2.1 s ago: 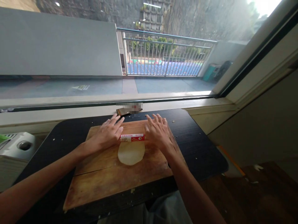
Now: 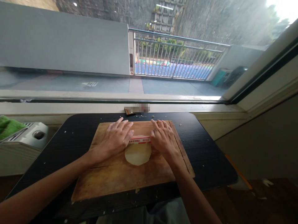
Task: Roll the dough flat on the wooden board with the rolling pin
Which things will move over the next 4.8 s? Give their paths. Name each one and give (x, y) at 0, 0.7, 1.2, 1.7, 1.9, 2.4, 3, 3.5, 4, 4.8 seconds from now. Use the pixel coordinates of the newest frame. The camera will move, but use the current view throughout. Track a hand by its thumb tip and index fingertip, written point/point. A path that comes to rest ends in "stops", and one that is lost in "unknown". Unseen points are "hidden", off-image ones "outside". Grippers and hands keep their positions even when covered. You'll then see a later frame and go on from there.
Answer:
wooden rolling pin with red and white label: (137, 141) (136, 132) (138, 137) (139, 140) (139, 136) (147, 113) (148, 114) (146, 116) stops
left hand: (131, 132)/(133, 123) (130, 123)/(132, 117) (132, 134)/(135, 124) (137, 135)/(137, 135) (133, 129)/(136, 130) (137, 135)/(141, 135) (138, 138)/(138, 137) (138, 137)/(137, 139) (133, 136)/(134, 139) (138, 137)/(138, 138)
right hand: (154, 130)/(153, 120) (152, 124)/(150, 115) (153, 130)/(153, 121) (151, 133)/(149, 130) (148, 140)/(148, 135) (155, 122)/(157, 119) (156, 123)/(156, 119) (153, 125)/(154, 120) stops

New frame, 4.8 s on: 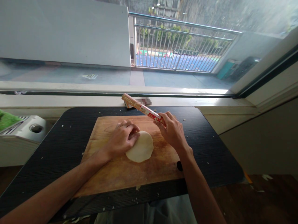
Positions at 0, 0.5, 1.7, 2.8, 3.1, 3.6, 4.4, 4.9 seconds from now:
left hand: (138, 132)/(138, 133) (138, 132)/(140, 133) (144, 139)/(140, 136) (144, 138)/(139, 135) (144, 138)/(138, 134) (144, 138)/(139, 134) (147, 161)/(155, 141) (146, 148)/(145, 132)

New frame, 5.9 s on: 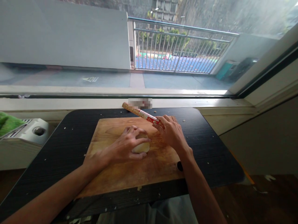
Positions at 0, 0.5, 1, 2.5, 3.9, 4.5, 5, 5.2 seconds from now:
wooden rolling pin with red and white label: (146, 116) (145, 116) (145, 117) (145, 118) (146, 116) (135, 143) (135, 141) (136, 136)
flat round dough: (140, 144) (140, 144) (141, 146) (142, 144) (141, 141) (139, 137) stops
left hand: (144, 152)/(149, 143) (144, 155)/(149, 150) (148, 152)/(150, 144) (150, 148)/(150, 141) (144, 149)/(146, 134) (125, 121)/(122, 129) (122, 123)/(125, 123) (123, 121)/(127, 118)
right hand: (154, 123)/(154, 120) (154, 124)/(153, 119) (154, 125)/(152, 119) (154, 125)/(152, 119) (155, 123)/(154, 119) (142, 150)/(141, 145) (153, 138)/(153, 132) (156, 135)/(157, 132)

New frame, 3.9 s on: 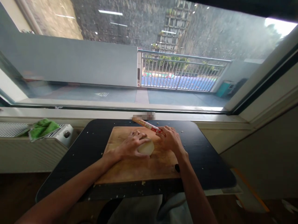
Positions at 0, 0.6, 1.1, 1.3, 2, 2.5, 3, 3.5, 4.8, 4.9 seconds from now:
wooden rolling pin with red and white label: (150, 127) (141, 148) (141, 148) (141, 144) (147, 141) (142, 148) (142, 143) (143, 139) stops
left hand: (148, 155)/(150, 142) (134, 130)/(131, 136) (130, 132)/(133, 133) (132, 131)/(134, 128) (139, 130)/(140, 123) (132, 142)/(136, 138) (133, 132)/(140, 126) (136, 127)/(140, 120) (134, 126)/(136, 121) (135, 126)/(137, 121)
right hand: (157, 133)/(157, 130) (147, 154)/(146, 151) (156, 144)/(156, 140) (159, 143)/(159, 141) (165, 135)/(164, 134) (159, 145)/(159, 140) (161, 139)/(161, 134) (166, 133)/(164, 134) (165, 133)/(163, 132) (165, 133)/(163, 131)

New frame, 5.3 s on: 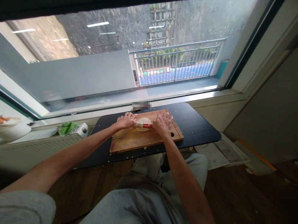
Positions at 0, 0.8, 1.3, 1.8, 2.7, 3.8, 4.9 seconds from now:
left hand: (136, 120)/(137, 115) (134, 116)/(136, 114) (134, 119)/(136, 116) (136, 126)/(136, 122) (137, 117)/(138, 109) (146, 118)/(147, 111) (146, 112)/(146, 106)

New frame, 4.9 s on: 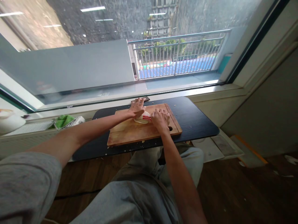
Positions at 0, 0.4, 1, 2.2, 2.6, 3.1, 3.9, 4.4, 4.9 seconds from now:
wooden rolling pin with red and white label: (145, 117) (145, 116) (143, 120) (145, 114) (145, 116) (146, 113) (148, 112) (148, 113) (148, 116)
left hand: (145, 106)/(145, 100) (145, 106)/(146, 101) (143, 113)/(142, 109) (147, 104)/(147, 102) (145, 111)/(145, 110) (145, 108)/(146, 105) (147, 103)/(148, 100) (147, 108)/(148, 104) (147, 114)/(147, 110)
right hand: (155, 112)/(155, 113) (155, 112)/(156, 111) (154, 112)/(156, 114) (157, 111)/(157, 113) (156, 111)/(156, 114) (158, 111)/(156, 114) (159, 110)/(157, 113) stops

